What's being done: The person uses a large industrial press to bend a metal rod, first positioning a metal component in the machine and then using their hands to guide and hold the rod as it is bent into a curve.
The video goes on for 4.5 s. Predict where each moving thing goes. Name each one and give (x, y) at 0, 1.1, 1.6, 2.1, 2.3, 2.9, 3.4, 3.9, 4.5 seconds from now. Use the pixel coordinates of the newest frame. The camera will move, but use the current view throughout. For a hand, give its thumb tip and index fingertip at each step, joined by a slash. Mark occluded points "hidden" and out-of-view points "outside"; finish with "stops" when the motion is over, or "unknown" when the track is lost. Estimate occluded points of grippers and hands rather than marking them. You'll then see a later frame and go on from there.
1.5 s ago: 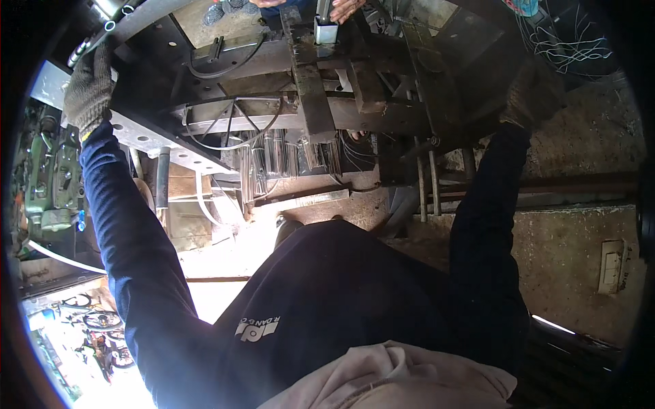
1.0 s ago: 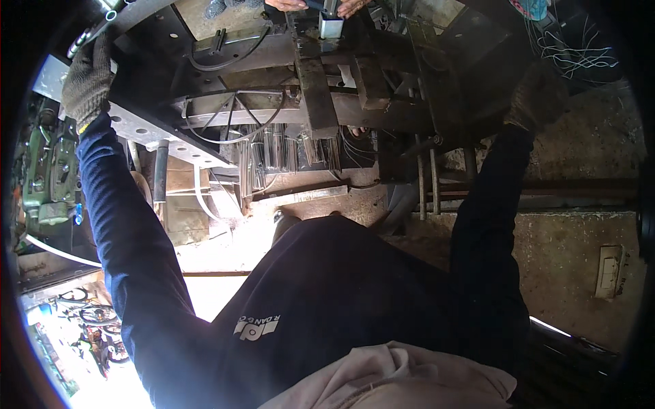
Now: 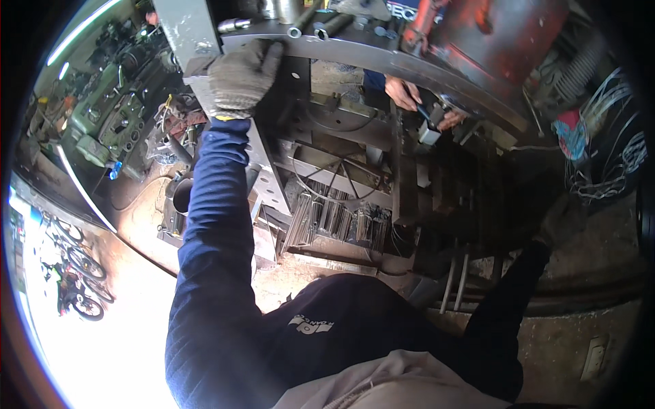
short dark metal pipe: hidden hidden hidden hidden (287, 15) (403, 188) (426, 223) (427, 231) (430, 231)
left hand: (282, 46)/(267, 46) (298, 9)/(302, 7) (285, 13)/(280, 12) outside (256, 14)/(260, 9) (394, 186)/(404, 171) (374, 27)/(366, 18) (353, 14)/(344, 5) (381, 28)/(377, 15)
right hand: (566, 194)/(569, 195) (567, 195)/(576, 198) (561, 195)/(571, 192) (561, 204)/(567, 201) (564, 202)/(569, 197) (427, 210)/(428, 192) (443, 221)/(446, 210) (443, 237)/(443, 225) (448, 228)/(449, 218)

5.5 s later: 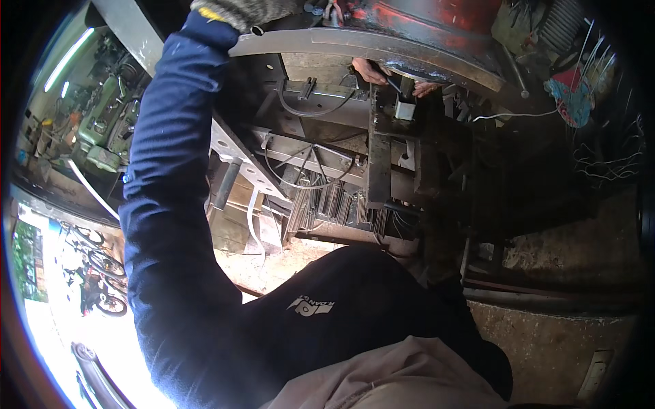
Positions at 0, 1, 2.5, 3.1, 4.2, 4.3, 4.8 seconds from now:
short dark metal pipe: (411, 212) (410, 219) (396, 188) (337, 190) (298, 188) (292, 185) (338, 171)
short dark metal pipe: hidden hidden (318, 174) (303, 192) (272, 202) (270, 206) (254, 207)
left hand: outside (305, 3)/outside (303, 167)/(329, 146) (305, 186)/(316, 170) (266, 185)/(283, 177) (258, 185)/(278, 178) (238, 191)/(260, 180)
right hand: (431, 214)/(433, 202) (430, 227)/(434, 213) (434, 200)/(427, 179) (371, 197)/(359, 200) (298, 200)/(303, 177) (296, 198)/(302, 177) (365, 167)/(350, 160)

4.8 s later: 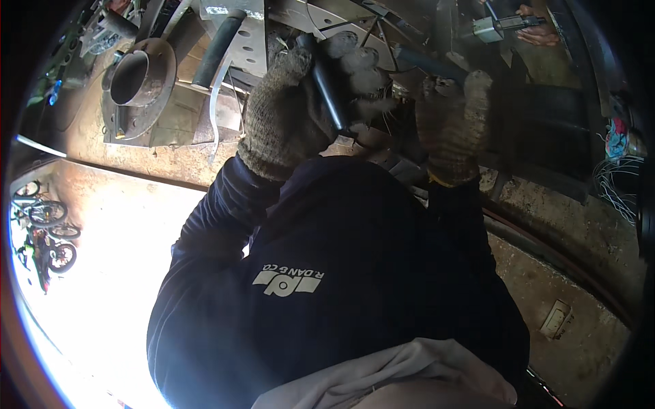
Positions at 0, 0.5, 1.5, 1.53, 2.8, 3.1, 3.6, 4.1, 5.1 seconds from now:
short dark metal pipe: (435, 66) (427, 103) (496, 137) (501, 138) hidden hidden hidden hidden (511, 59)
short dark metal pipe: (322, 82) (321, 70) (424, 74) (431, 71) outside outside (463, 6) (466, 6) (466, 27)
left hand: (294, 51)/(342, 41) (290, 47)/(327, 26) (428, 81)/(428, 53) (435, 86)/(437, 53) (474, 7)/(484, 5) (479, 8)/(483, 2) (479, 21)/(485, 12) (480, 23)/(482, 15) (474, 35)/(463, 17)
right hand: (480, 83)/(455, 63) (437, 107)/(430, 80) (500, 124)/(490, 100) (514, 127)/(503, 102) (542, 80)/(545, 70) (531, 60)/(536, 53) (525, 60)/(535, 55) (525, 63)/(535, 58) (525, 79)/(512, 65)

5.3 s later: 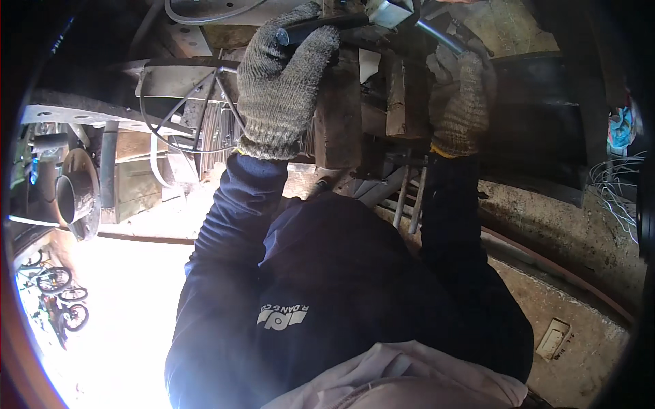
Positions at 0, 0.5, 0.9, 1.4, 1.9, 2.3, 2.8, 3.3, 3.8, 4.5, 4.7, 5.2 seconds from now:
short dark metal pipe: (446, 40) (446, 53) (426, 86) (418, 83) (449, 40) (441, 25) stops
short dark metal pipe: (322, 28) (336, 8) (333, 1) (346, 1) (331, 6) (316, 4) stops
left hand: (331, 34)/(317, 14) (356, 21)/outside (359, 5)/outside (367, 7)/outside (328, 11)/outside (318, 13)/outside (318, 9)/outside (319, 23)/(326, 0) (323, 21)/outside (319, 21)/(323, 0) stops
right hand: (473, 62)/(458, 47) (475, 78)/(472, 59) (451, 102)/(459, 83) (445, 95)/(453, 78) (468, 57)/(464, 42) (455, 39)/(461, 25) (455, 42)/(463, 29) (456, 41)/(464, 27) (451, 40)/(462, 29) stops

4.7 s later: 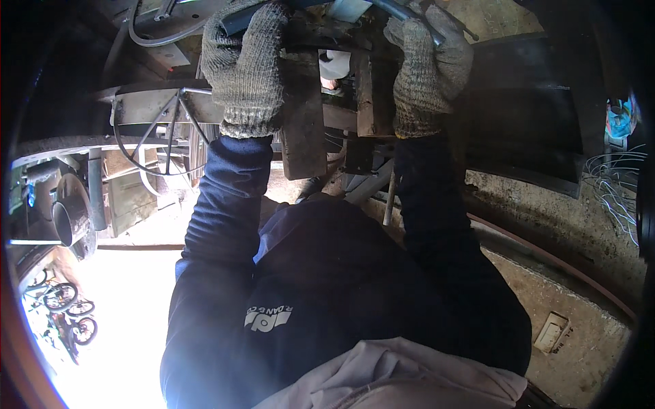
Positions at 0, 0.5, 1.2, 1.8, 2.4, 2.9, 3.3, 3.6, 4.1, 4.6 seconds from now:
short dark metal pipe: (407, 16) (406, 16) (407, 16) (411, 17) (410, 17) (410, 16) (420, 21) (413, 21) (390, 12) (389, 15)
short dark metal pipe: (268, 10) (268, 11) (269, 10) (269, 10) (269, 10) (269, 9) (258, 11) (251, 13) (272, 7) (272, 8)
left hand: (270, 28)/(275, 6) (266, 28)/(275, 2) (265, 29)/(279, 3) (269, 29)/(274, 4) (268, 22)/(260, 1) (269, 28)/(272, 4) (273, 32)/(280, 3) (274, 28)/(279, 1) (264, 24)/outside (263, 21)/(262, 1)
right hand: (418, 27)/(431, 12) (417, 28)/(432, 12) (419, 29)/(433, 15) (422, 29)/(435, 13) (422, 29)/(438, 13) (419, 31)/(435, 17) (424, 31)/(438, 16) (421, 28)/(432, 15) (404, 33)/(412, 20) (401, 32)/(411, 19)

